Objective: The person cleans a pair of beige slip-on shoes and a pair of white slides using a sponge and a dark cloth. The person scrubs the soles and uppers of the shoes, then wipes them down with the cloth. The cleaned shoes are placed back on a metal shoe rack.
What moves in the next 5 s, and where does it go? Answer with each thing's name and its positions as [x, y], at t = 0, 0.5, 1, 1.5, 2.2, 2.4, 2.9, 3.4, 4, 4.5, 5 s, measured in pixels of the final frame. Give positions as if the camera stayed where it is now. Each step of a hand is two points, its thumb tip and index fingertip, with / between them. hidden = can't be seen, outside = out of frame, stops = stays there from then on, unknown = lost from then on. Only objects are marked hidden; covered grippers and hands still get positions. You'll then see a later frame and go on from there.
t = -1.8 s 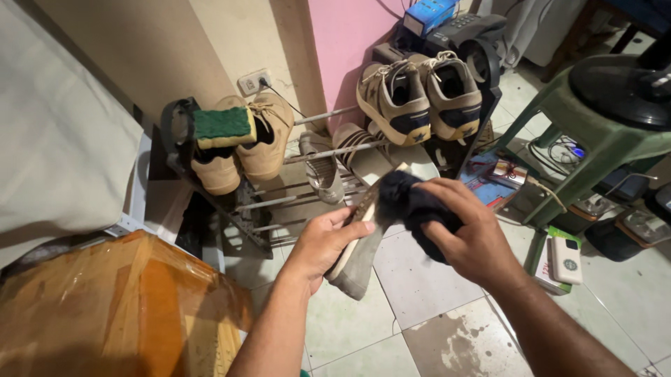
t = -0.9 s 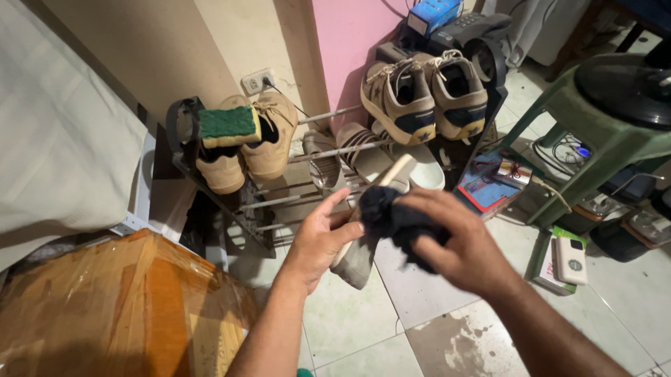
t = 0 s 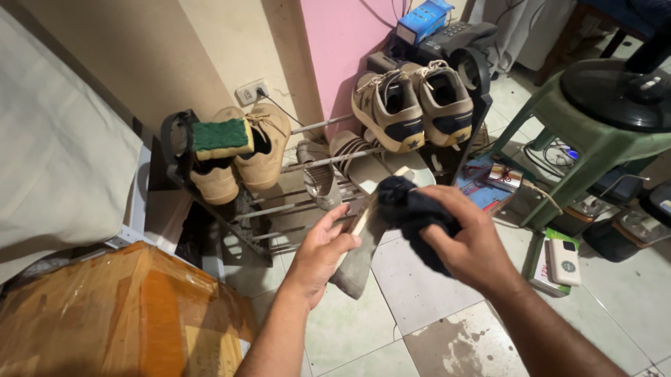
beige slip-on shoe: [364, 239] [381, 201] [370, 228] [370, 228] [372, 214] [366, 223] [366, 255] [376, 244] [375, 246] [382, 258] [384, 218]
dark cloth: [414, 217] [400, 233] [407, 226] [408, 226] [393, 248] [413, 240] [396, 239] [427, 216] [457, 221] [438, 214] [428, 195]
left hand: [356, 238]/[352, 207] [352, 244]/[370, 211] [349, 236]/[371, 212] [348, 233]/[371, 212] [348, 235]/[368, 212] [346, 237]/[360, 209] [365, 235]/[374, 224] [369, 249]/[368, 228] [344, 256]/[363, 226] [392, 242]/[384, 227] [374, 230]/[367, 207]
right hand: [427, 228]/[418, 193] [421, 244]/[401, 211] [425, 241]/[411, 210] [428, 244]/[409, 213] [420, 257]/[397, 230] [423, 238]/[405, 215] [412, 258]/[393, 219] [442, 224]/[432, 191] [457, 211]/[454, 179] [436, 213]/[434, 186] [430, 222]/[424, 185]

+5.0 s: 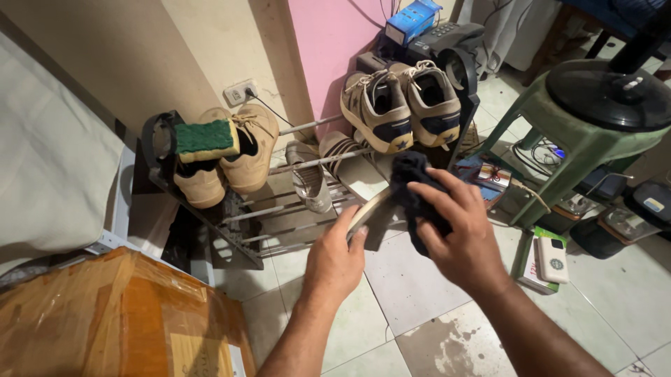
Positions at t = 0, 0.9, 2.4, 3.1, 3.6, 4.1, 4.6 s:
beige slip-on shoe: [373, 220] [382, 254] [365, 219] [356, 218] [359, 216] [333, 220] [346, 211]
dark cloth: [417, 197] [410, 212] [400, 216] [392, 210] [398, 215] [379, 228] [393, 212]
left hand: [363, 232]/[357, 209] [369, 240]/[361, 204] [359, 222]/[353, 201] [352, 222]/[348, 198] [359, 220]/[352, 198] [324, 208]/[315, 191] [345, 212]/[338, 200]
right hand: [419, 224]/[413, 187] [415, 216]/[413, 188] [410, 227]/[396, 196] [413, 228]/[399, 201] [413, 226]/[400, 199] [393, 240]/[383, 205] [403, 230]/[399, 193]

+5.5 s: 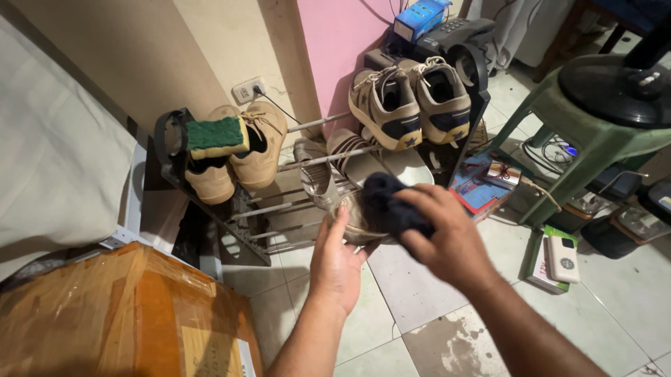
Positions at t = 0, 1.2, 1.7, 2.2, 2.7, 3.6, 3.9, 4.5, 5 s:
beige slip-on shoe: [359, 216] [364, 210] [356, 210] [351, 232] [347, 212] [342, 202] [345, 200] [345, 199] [344, 208]
dark cloth: [396, 207] [407, 207] [397, 209] [376, 217] [385, 212] [399, 205] [403, 207] [407, 204] [423, 203]
left hand: [340, 210]/[349, 199] [335, 214]/[355, 200] [328, 212]/[351, 198] [340, 212]/[355, 202] [329, 209]/[351, 196] [319, 203]/[323, 193] [317, 203]/[326, 186] [330, 206]/[342, 195] [322, 213]/[328, 202]
right hand: [404, 233]/[402, 195] [415, 225]/[413, 188] [409, 233]/[404, 194] [394, 243]/[385, 200] [401, 238]/[394, 198] [404, 225]/[407, 186] [405, 222]/[409, 186] [416, 222]/[413, 183] [426, 221]/[428, 185]

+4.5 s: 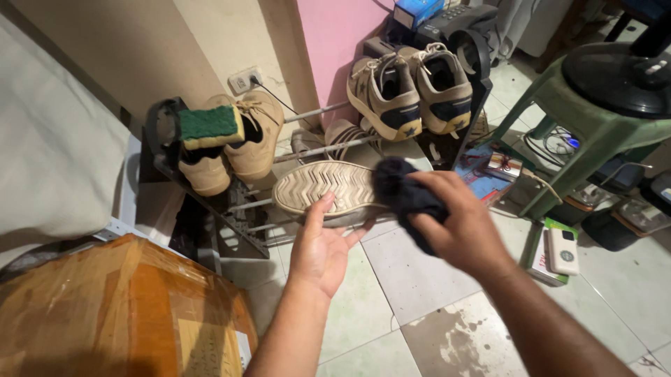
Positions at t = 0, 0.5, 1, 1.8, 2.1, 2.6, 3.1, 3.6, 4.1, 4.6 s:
beige slip-on shoe: [344, 192] [343, 201] [337, 196] [331, 194] [320, 201] [334, 206] [336, 202] [312, 211] stops
dark cloth: [407, 197] [423, 196] [392, 202] [433, 190] [373, 185] [380, 173] [413, 179] [319, 173] [331, 174] [325, 179]
left hand: [329, 198]/[341, 187] [321, 205]/[327, 195] [331, 202]/[345, 191] [324, 211]/[323, 212] [331, 220]/[335, 206] [340, 225]/[335, 202] [334, 226]/[333, 212] [338, 219]/[325, 193] [341, 223]/[330, 196] [339, 223]/[333, 199]
right hand: [416, 215]/[413, 175] [427, 214]/[429, 178] [404, 232]/[400, 190] [436, 209]/[442, 170] [395, 219]/[382, 173] [388, 203]/[382, 161] [418, 195]/[417, 159] [346, 211]/[320, 165] [350, 209]/[325, 164] [353, 211]/[325, 167]

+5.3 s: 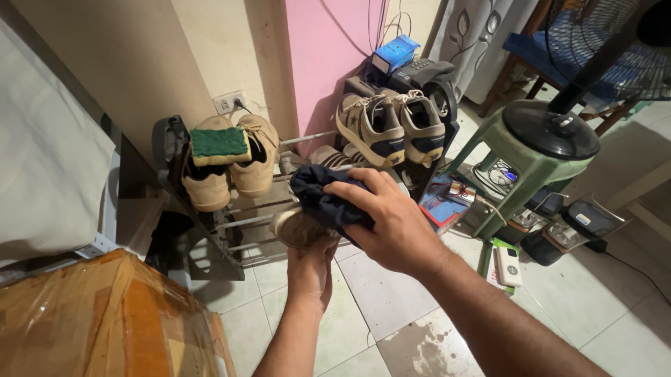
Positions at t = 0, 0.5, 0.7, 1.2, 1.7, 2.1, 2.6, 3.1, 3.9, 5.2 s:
beige slip-on shoe: [304, 228] [326, 217] [328, 216] [323, 218] [324, 217] [315, 216] [317, 213] [321, 208] [351, 205] [313, 179]
dark cloth: [327, 197] [390, 201] [406, 208] [404, 213] [421, 211] [441, 116] [420, 124] [426, 120] stops
left hand: [330, 237]/[315, 213] [325, 235]/[324, 220] [323, 228]/[322, 217] [312, 225]/[314, 217] [304, 222]/[311, 214] [302, 221]/[306, 212] [298, 211]/[308, 207] [297, 204]/[315, 206] [350, 214]/[328, 194] [306, 225]/[294, 196]
right hand: [350, 225]/[334, 188] [400, 220]/[395, 186] [412, 227]/[413, 190] [409, 233]/[411, 196] [421, 203]/[423, 177] [464, 90]/[470, 81] [420, 105]/[450, 86] [418, 116]/[441, 87] [387, 218]/[356, 240] [355, 200]/[346, 209]

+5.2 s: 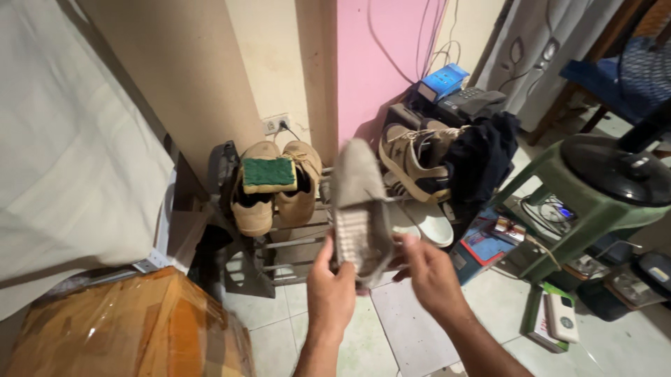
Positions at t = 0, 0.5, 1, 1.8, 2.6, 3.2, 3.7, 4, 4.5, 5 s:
beige slip-on shoe: [361, 215] [311, 199] [329, 207] [390, 227] [375, 255] [407, 261] [395, 272] [403, 271] [378, 253] [386, 254]
beige slip-on shoe: [326, 194] [353, 225] [385, 263] [436, 213] [427, 239] [447, 268] [453, 270] [448, 257] [465, 259] [455, 256]
left hand: [351, 263]/[339, 230] [308, 248]/[289, 214] [326, 254]/[309, 223] [401, 284]/[371, 249] [367, 269]/[388, 264] [395, 278]/[397, 266] [401, 284]/[409, 266] [404, 284]/[403, 255] [357, 264]/[347, 256] [376, 270]/[372, 252]
right hand: [402, 239]/[391, 247] [344, 255]/[336, 240] [405, 310]/[401, 304] [422, 289]/[452, 301] [450, 296]/[434, 269] [438, 290]/[429, 281] [451, 285]/[442, 270] [449, 270]/[478, 259] [463, 267]/[466, 256] [458, 267]/[456, 252]

